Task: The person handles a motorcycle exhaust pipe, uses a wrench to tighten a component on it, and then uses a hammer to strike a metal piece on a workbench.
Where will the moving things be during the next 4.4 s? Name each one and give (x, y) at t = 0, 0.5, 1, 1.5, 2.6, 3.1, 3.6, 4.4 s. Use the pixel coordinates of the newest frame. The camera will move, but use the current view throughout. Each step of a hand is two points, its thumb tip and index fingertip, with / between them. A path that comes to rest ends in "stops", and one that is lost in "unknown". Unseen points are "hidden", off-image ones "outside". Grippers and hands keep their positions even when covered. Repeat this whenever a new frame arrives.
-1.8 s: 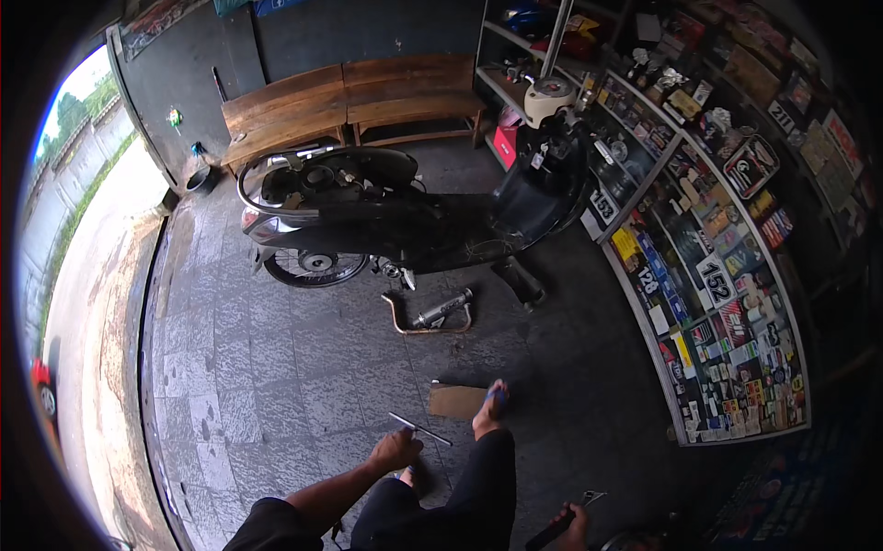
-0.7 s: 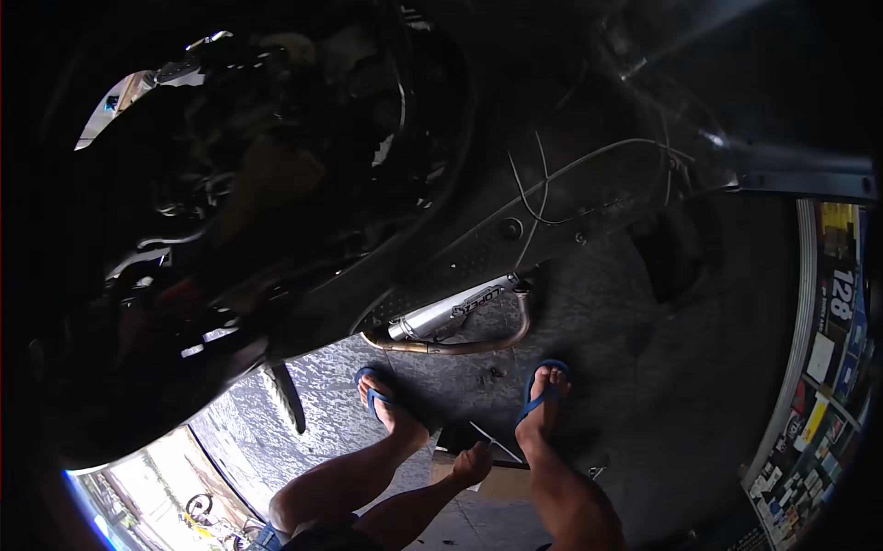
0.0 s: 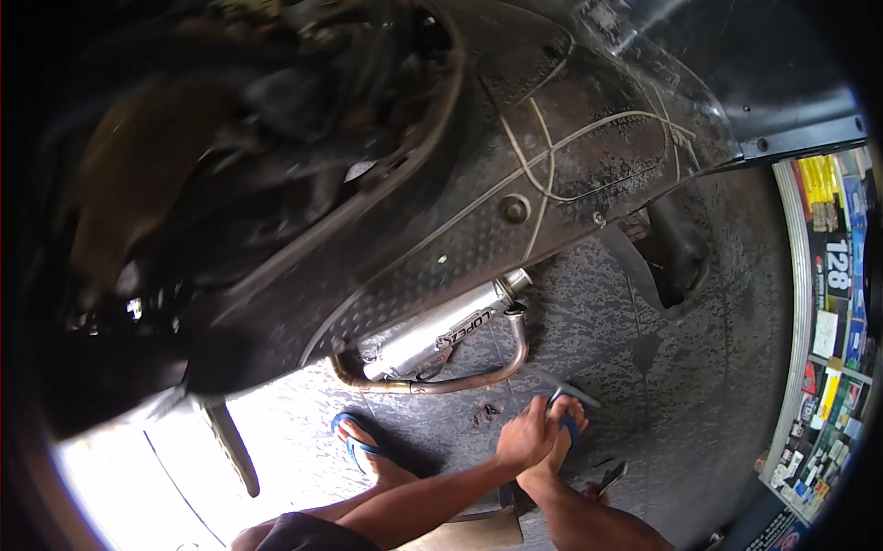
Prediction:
T-handle socket wrench: (560, 390) (655, 338) (585, 329) stops
adjustable wrench with black handle: (608, 481) (686, 404) (623, 415) stops
rusty curved exhaust header pipe: (486, 379) (486, 379) (486, 379) (503, 382) (386, 548) outside outside outside
bronze S-shaped exhaust pipe section: (350, 380) (350, 380) (350, 380) (341, 377) (297, 493) (288, 533) (328, 505) outside
oval metal exhaust flange: hidden hidden (425, 359) (422, 374) (410, 496) (369, 533) (345, 531) outside
crumpled silver foil piece: hidden (634, 364) (571, 362) stops
left hand: (558, 417)/(544, 402) (560, 370)/(554, 360) (473, 385)/(469, 381) (463, 399)/(463, 395) (414, 527)/(428, 535) outside outside outside
right hand: (554, 410)/(568, 407) (635, 393)/(638, 386) (554, 347)/(568, 334) (512, 340)/(531, 323) (406, 540)/(369, 514) outside outside outside

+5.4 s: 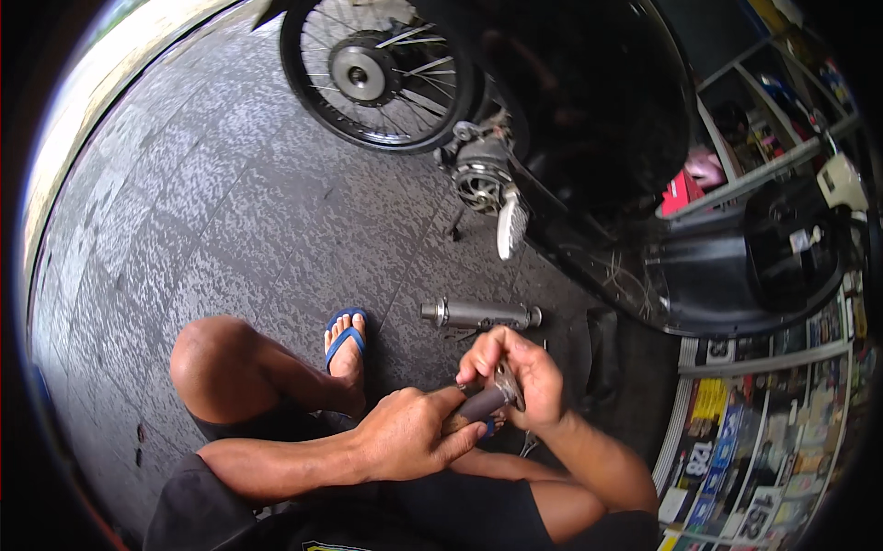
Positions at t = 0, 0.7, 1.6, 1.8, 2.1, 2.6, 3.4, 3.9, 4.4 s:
adjustable wrench with black handle: (528, 445) (546, 451) (669, 498) (497, 447) (403, 419) (404, 416) (400, 417) (399, 418) (413, 422)
rusty curved exhaust header pipe: (480, 405) (420, 340) (435, 287) (402, 287) (386, 296) (393, 309) (394, 327) (405, 337) (406, 342)
bronze S-shaped exhaust pipe section: hidden (464, 394) (450, 376) (447, 374) (450, 374) (460, 380) (467, 383) (475, 382) (476, 381)
oval metal exhaust flange: (509, 387) (452, 349) (462, 301) (430, 298) (410, 302) (416, 315) (414, 330) (425, 337) (427, 341)
left hand: (479, 430)/(456, 413) (422, 355)/(410, 338) (444, 316)/(425, 295) (413, 314)/(389, 293) (400, 322)/(377, 302) (407, 334)/(383, 314) (410, 353)/(383, 334) (428, 366)/(391, 342) (421, 382)/(398, 344)
right hand: (523, 333)/(494, 356) (490, 435)/(491, 412) (688, 502)/(680, 472) (546, 434)/(510, 422) (435, 397)/(412, 393) (439, 401)/(415, 389) (429, 401)/(426, 370) (428, 402)/(421, 381) (445, 403)/(439, 368)

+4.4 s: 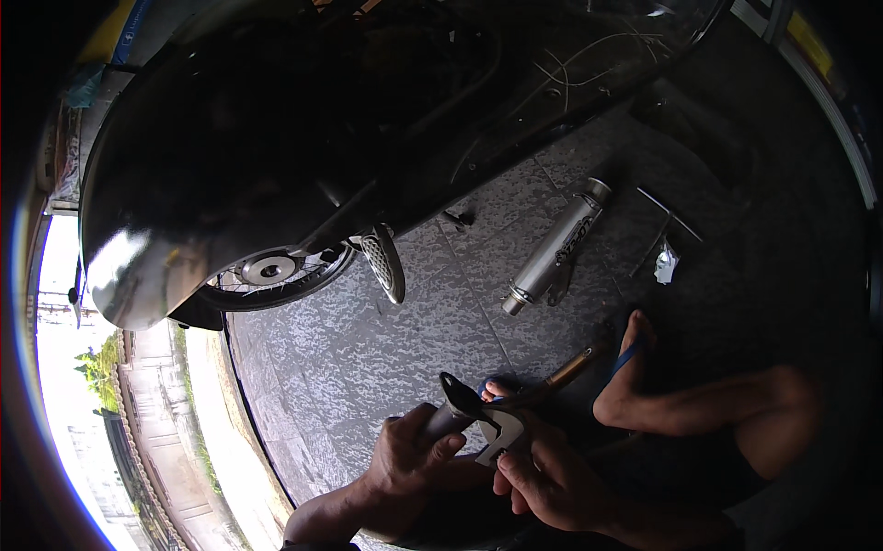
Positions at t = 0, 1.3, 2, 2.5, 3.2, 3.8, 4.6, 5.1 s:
adjustable wrench with black handle: (526, 460) (531, 462) (538, 470) (546, 441) (503, 413) (506, 418) (471, 438) (453, 459)
rusty curved exhaust header pipe: (441, 423) (465, 422) (456, 427) (437, 403) (451, 411) (455, 409) (467, 384) (464, 376)
bronze S-shaped exhaust pipe section: (559, 376) (538, 385) (551, 373) (532, 383) (555, 366) hidden hidden hidden
oval metal exhaust flange: (465, 399) (498, 395) (485, 403) (458, 378) (465, 391) (474, 390) (486, 360) (490, 336)
left hand: (474, 448)/(448, 421) (481, 437)/(477, 413) (471, 439)/(470, 433) (448, 416)/(463, 412) (463, 437)/(465, 388) (487, 444)/(452, 371) (435, 388)/(439, 380) (413, 363)/(433, 355)
right hand: (499, 457)/(494, 413) (522, 450)/(523, 453) (514, 474)/(501, 452) (541, 437)/(528, 416) (492, 395)/(478, 404) (496, 393)/(492, 399) (491, 383)/(490, 386) (500, 357)/(499, 340)

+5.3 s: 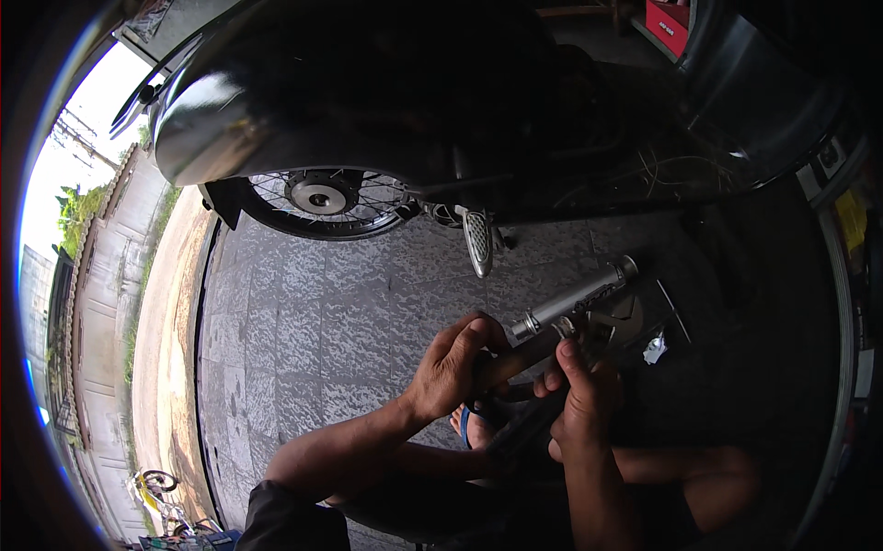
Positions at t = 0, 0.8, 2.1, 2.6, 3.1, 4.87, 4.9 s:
adjustable wrench with black handle: (574, 379) (639, 386) (602, 408) (669, 360) (631, 416) hidden hidden
rusty curved exhaust header pipe: (521, 358) (646, 309) (696, 311) (644, 270) (669, 290) (725, 332) (723, 328)
bronze S-shaped exhaust pipe section: hidden (550, 397) (528, 386) (525, 424) (512, 429) (567, 414) (568, 413)
oval metal exhaust flange: (568, 331) hidden (629, 368) (574, 340) (557, 368) (617, 384) (621, 382)
left hand: (479, 319)/(502, 341) (567, 323)/(587, 347) (622, 393)/(614, 388) (569, 388)/(552, 391) (559, 419)/(548, 413) (586, 428)/(591, 410) (587, 427)/(592, 409)
right hand: (565, 339)/(564, 327) (694, 293)/(684, 292) (680, 320)/(671, 316) (656, 346)/(658, 347) (632, 353)/(639, 324) (629, 401)/(643, 373) (629, 401)/(644, 376)

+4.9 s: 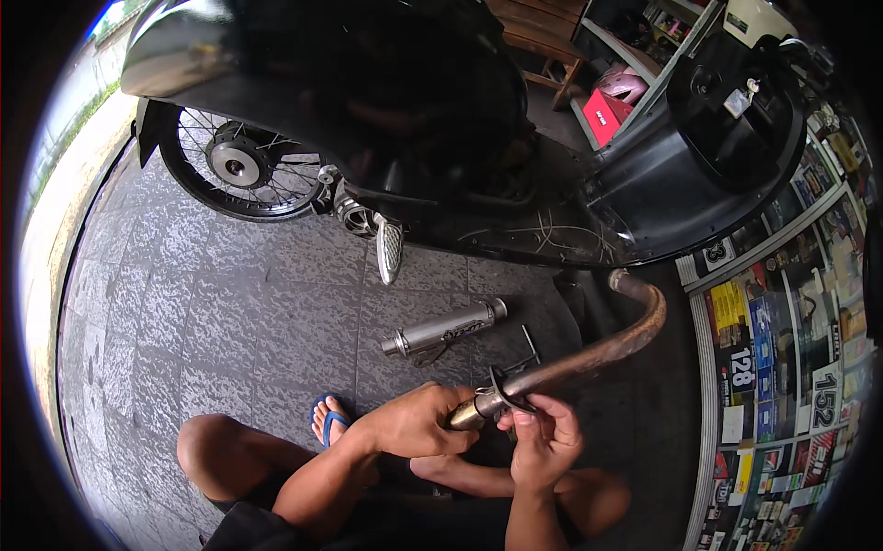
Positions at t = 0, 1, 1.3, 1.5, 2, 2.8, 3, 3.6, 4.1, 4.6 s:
adjustable wrench with black handle: hidden hidden hidden hidden (518, 426) (536, 436) (529, 426) stops
rusty curved exhaust header pipe: (597, 358) (557, 322) (548, 328) (533, 330) (497, 318) (500, 312) (537, 344) (584, 397) (595, 381) (641, 373)
bronze S-shaped exhaust pipe section: (455, 419) (415, 457) (389, 455) (379, 448) (336, 446) (330, 458) (336, 423) (374, 394) (380, 383) (296, 350)
oval metal exhaust flange: (505, 394) (499, 384) (481, 404) (463, 408) (411, 412) (425, 402) (447, 416) (487, 425) (513, 411) (576, 392)
left hand: (473, 433)/(476, 418) (494, 422)/(503, 361) (465, 362)/(491, 374) (450, 357)/(474, 381) (391, 369)/(429, 380) (448, 412)/(453, 371) (465, 439)/(456, 380) (459, 427)/(449, 413) (457, 431)/(446, 414) (355, 364)/(347, 360)
right hand: (513, 411)/(526, 391) (519, 394)/(523, 385) (495, 412)/(500, 401) (492, 409)/(496, 398) (509, 443)/(528, 426) (533, 440)/(542, 429) (518, 378)/(512, 364) (620, 369)/(586, 388) (626, 347)/(601, 372) (678, 340)/(662, 363)

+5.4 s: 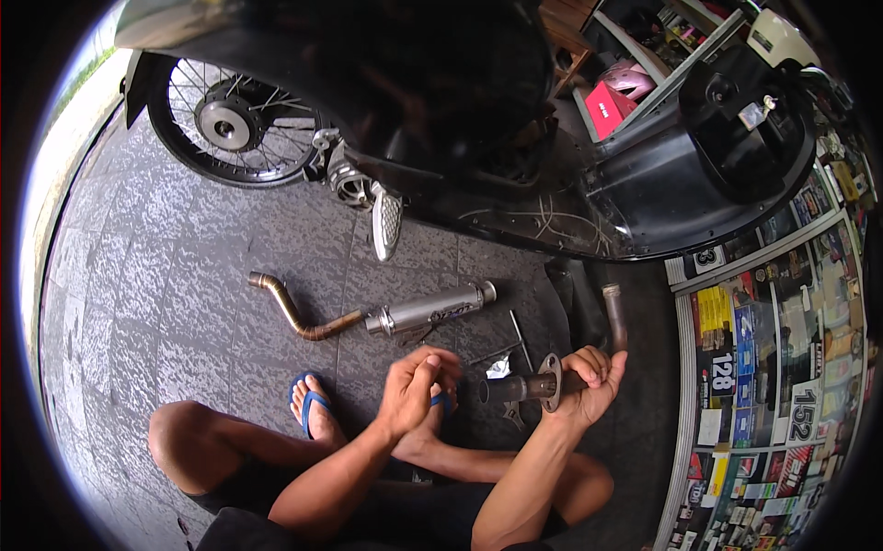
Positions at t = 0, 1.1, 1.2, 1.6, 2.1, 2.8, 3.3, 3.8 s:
adjustable wrench with black handle: (515, 415) (515, 415) (525, 411) (520, 418) (490, 377) (456, 381) (450, 378) (517, 395)
rusty curved exhaust header pipe: (586, 375) (374, 372) (394, 367) (398, 365) (425, 381) (425, 398) stops
oval metal exhaust flange: (550, 383) (376, 382) (392, 378) (395, 380) (423, 391) (422, 401) (418, 403) (414, 404)
left hand: (439, 352)/(451, 351) (400, 370)/(393, 385) (411, 373)/(398, 389) (429, 379)/(419, 396) (446, 397)/(440, 412) (438, 417)/(426, 431) (437, 415)/(424, 433) (436, 418)/(426, 406)
right hand: (627, 346)/(609, 370) (464, 406)/(462, 403) (496, 411)/(504, 403) (519, 438)/(531, 425) (492, 420)/(495, 397) (464, 416)/(474, 397) (460, 410)/(468, 387) (513, 398)/(526, 398)

